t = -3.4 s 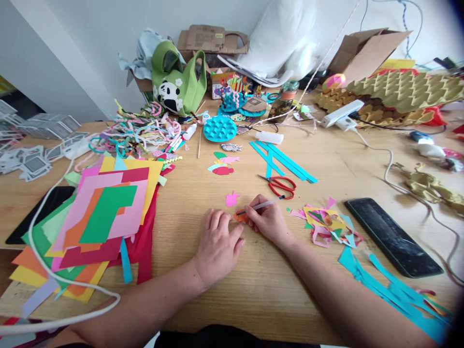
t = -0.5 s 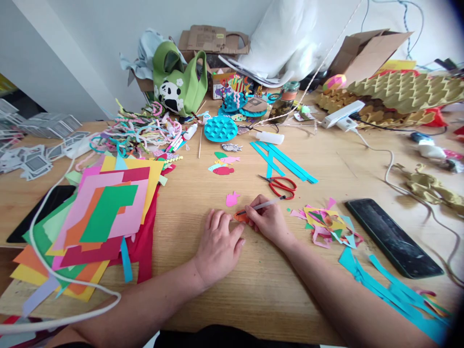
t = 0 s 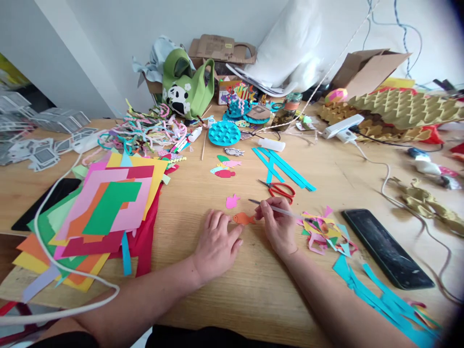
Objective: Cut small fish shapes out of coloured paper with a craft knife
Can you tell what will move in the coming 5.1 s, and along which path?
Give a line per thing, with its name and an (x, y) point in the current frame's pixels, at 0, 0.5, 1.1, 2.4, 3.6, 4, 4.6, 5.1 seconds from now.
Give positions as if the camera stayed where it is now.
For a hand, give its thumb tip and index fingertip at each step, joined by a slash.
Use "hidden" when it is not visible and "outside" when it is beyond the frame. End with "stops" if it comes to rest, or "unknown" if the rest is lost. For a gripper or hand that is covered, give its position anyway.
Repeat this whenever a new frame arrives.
slim grey pen-like tool with black tip: (274, 208) (261, 215) (259, 209) (263, 199) (250, 204) (255, 221) (281, 204) (264, 208)
orange paper fish: (243, 219) (238, 216) (237, 215) (241, 207) (225, 174) stops
pink paper fish: (232, 202) (232, 202) (232, 202) (232, 202) (231, 202) (238, 208) (243, 217) (241, 217)
left hand: (239, 240)/(244, 228) (238, 237)/(241, 225) (238, 237)/(241, 225) (245, 240)/(239, 244) (240, 235)/(241, 219) (240, 235)/(242, 213) (243, 240)/(249, 222) (243, 239)/(245, 225)
right hand: (263, 200)/(264, 204) (248, 211)/(246, 211) (251, 214)/(245, 207) (254, 201)/(250, 196) (247, 205)/(234, 202) (253, 224)/(236, 213) (276, 198)/(260, 194) (253, 204)/(255, 211)

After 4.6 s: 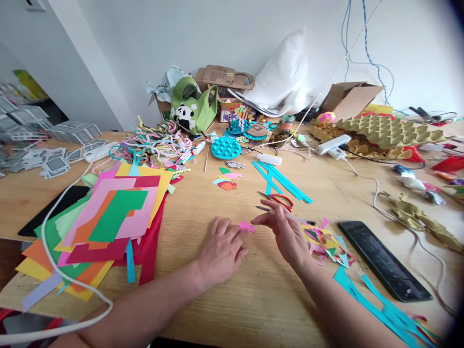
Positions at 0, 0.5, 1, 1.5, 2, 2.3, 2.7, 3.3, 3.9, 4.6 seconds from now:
slim grey pen-like tool with black tip: (281, 214) (266, 218) (283, 214) (266, 224) stops
right hand: (276, 208)/(261, 204) (255, 214)/(257, 221) (265, 210)/(267, 214) (248, 222)/(254, 228) (249, 218)/(255, 226) stops

